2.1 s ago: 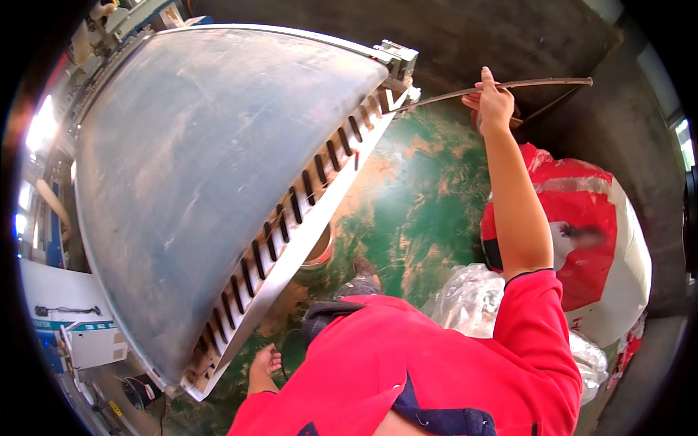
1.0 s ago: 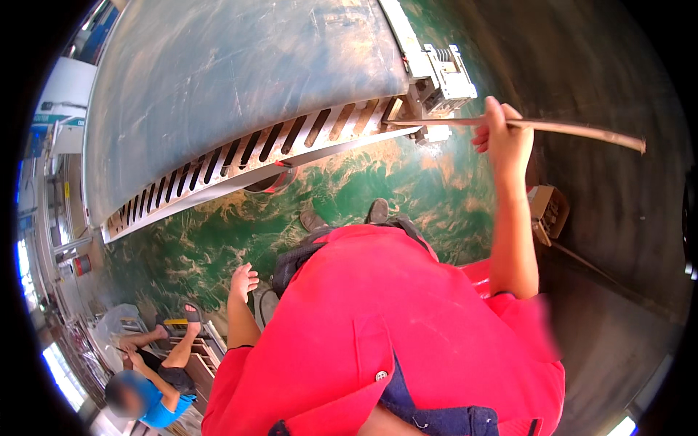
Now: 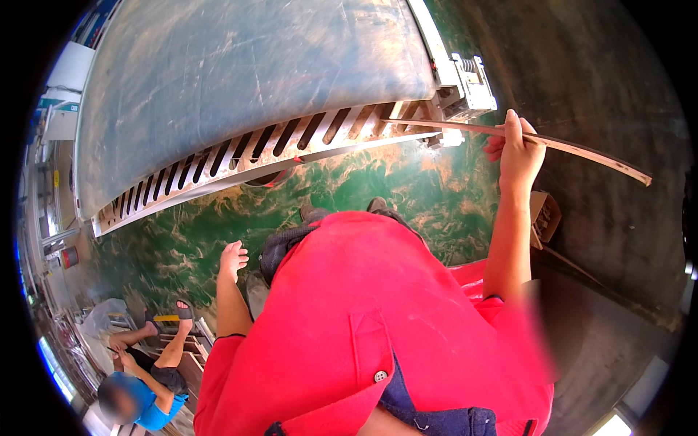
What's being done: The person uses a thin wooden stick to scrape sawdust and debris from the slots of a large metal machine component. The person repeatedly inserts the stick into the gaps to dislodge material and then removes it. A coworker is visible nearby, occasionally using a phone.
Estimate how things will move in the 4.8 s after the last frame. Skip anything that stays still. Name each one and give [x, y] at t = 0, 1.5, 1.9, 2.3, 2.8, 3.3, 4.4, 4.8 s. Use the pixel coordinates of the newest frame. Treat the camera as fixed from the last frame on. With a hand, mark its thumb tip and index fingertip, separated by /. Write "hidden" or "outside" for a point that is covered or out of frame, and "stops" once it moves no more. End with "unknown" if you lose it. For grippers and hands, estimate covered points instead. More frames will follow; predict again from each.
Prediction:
thin wooden stick: [502, 132] [488, 146] [496, 135] [496, 134] [486, 126] [488, 101] [424, 78] [446, 102]
left hand: [239, 242]/[241, 244] [236, 238]/[239, 240] [240, 241]/[242, 244] [240, 244]/[242, 246] [238, 244]/[241, 246] [238, 240]/[241, 243] [241, 251]/[243, 254] [240, 256]/[243, 258]
right hand: [512, 112]/[499, 129] [515, 138]/[502, 145] [506, 117]/[493, 133] [508, 114]/[493, 133] [491, 101]/[477, 126] [498, 78]/[492, 99] [406, 61]/[418, 84] [443, 84]/[436, 104]

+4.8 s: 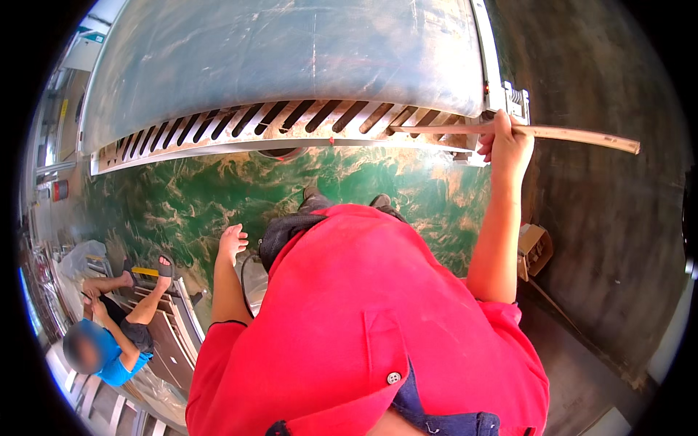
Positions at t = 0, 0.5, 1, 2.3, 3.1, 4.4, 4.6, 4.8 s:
thin wooden stick: [497, 129] [482, 143] [497, 139] [488, 134] [480, 137] [271, 44] [260, 45] [234, 50]
left hand: [240, 225]/[242, 228] [236, 225]/[238, 228] [241, 228]/[243, 230] [249, 223]/[253, 233] [253, 223]/[256, 231] [251, 315]/[260, 316] [240, 319]/[246, 319] [223, 321]/[229, 320]
right hand: [500, 111]/[488, 127] [491, 134]/[482, 141] [490, 120]/[480, 140] [499, 109]/[495, 114] [547, 119]/[529, 132] [227, 27]/[274, 12] [225, 35]/[255, 19] [208, 49]/[231, 36]

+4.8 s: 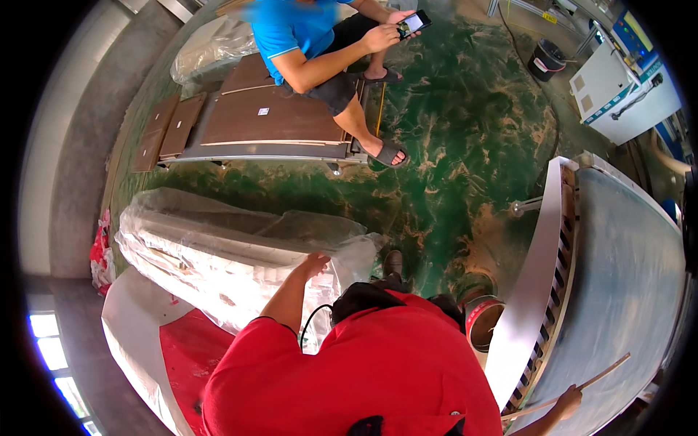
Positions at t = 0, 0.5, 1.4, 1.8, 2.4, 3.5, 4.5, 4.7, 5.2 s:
thin wooden stick: [565, 398] [575, 344] [533, 381] [519, 372] [515, 369] [519, 377] [521, 369] stops
left hand: [330, 259]/[329, 262] [331, 230]/[331, 234] [312, 152]/[311, 159] [315, 139]/[314, 145] [321, 140]/[321, 145] [315, 143]/[315, 148] [316, 146]/[314, 153] stops
right hand: [577, 383]/[574, 393] [574, 345]/[573, 350] [542, 364]/[533, 377] [532, 358]/[529, 370] [522, 353]/[528, 365] [524, 350]/[529, 360] stops

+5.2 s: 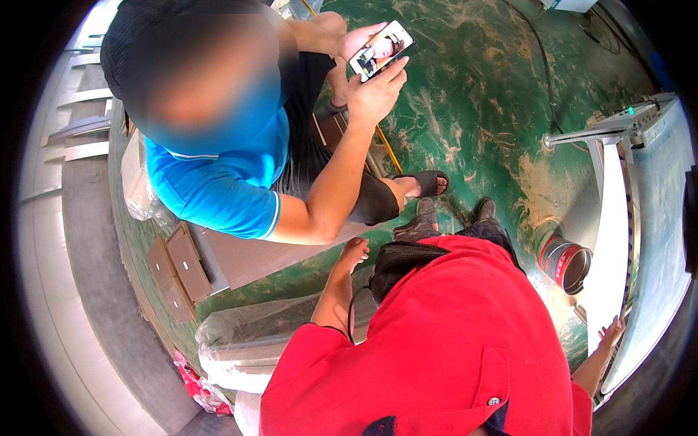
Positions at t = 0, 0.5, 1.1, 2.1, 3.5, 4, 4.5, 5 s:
thin wooden stick: [615, 332] [617, 333] [618, 345] [597, 422] [606, 402] [596, 398] [602, 412] [609, 412]
left hand: [366, 240]/[366, 243] [367, 240]/[367, 243] [376, 214]/[373, 219] [555, 233]/[548, 230] [542, 332]/[534, 328] [539, 344]/[532, 340] stops
right hand: [617, 315]/[620, 319] [618, 316]/[622, 320] [618, 340]/[619, 339] [599, 427]/[597, 424] [611, 402]/[607, 401] [601, 400]/[597, 397] [604, 421]/[602, 417] [612, 412]/[610, 410]

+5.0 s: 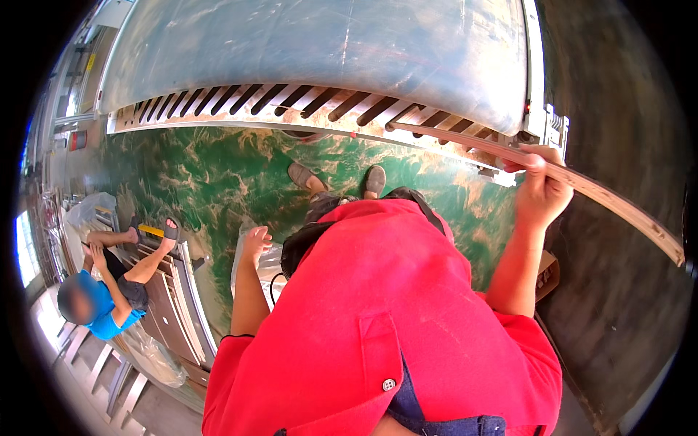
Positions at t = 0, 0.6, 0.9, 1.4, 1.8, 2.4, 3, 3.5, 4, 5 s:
thin wooden stick: [521, 158] [500, 147] [499, 145] [465, 137] [478, 142] [493, 114] [499, 142] [482, 114] [471, 131] [468, 141]
right hand: [528, 151]/[522, 150] [493, 143]/[497, 141] [499, 143]/[502, 141] [449, 134]/[451, 132] [477, 138]/[475, 137] [491, 109]/[489, 113] [523, 144]/[518, 141] [476, 111]/[473, 112] [466, 128]/[461, 127] [475, 139]/[474, 138]

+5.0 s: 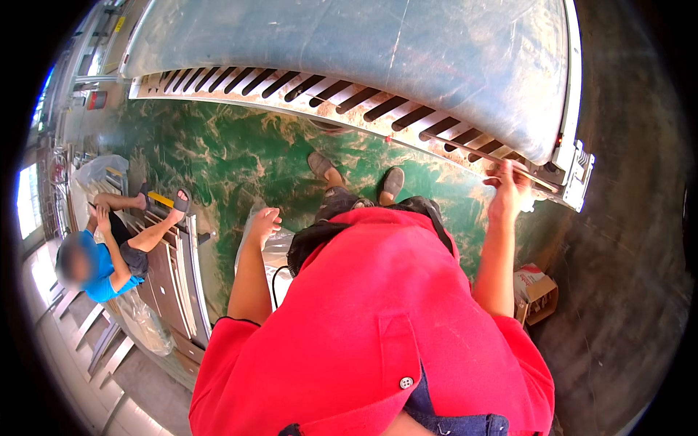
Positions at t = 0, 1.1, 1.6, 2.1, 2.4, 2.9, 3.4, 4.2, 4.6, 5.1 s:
thin wooden stick: [497, 162] [494, 169] [502, 158] [502, 158] [502, 155] [538, 172] [555, 186] [545, 174] [537, 124] [582, 205]
left hand: [277, 210]/[278, 211] [269, 224]/[271, 225] [263, 216]/[264, 217] [262, 210]/[263, 212] [261, 194]/[263, 196] [265, 180]/[266, 183] [269, 174]/[270, 177] [264, 177]/[265, 180] [263, 169]/[264, 172] [262, 167]/[264, 171]
right hand: [504, 162]/[503, 160] [491, 162]/[490, 161] [509, 158]/[508, 158] [516, 159]/[514, 160] [513, 156]/[515, 157] [569, 184]/[573, 185] [600, 206]/[601, 211] [590, 181]/[589, 184] [551, 115]/[557, 117] [652, 250]/[648, 246]

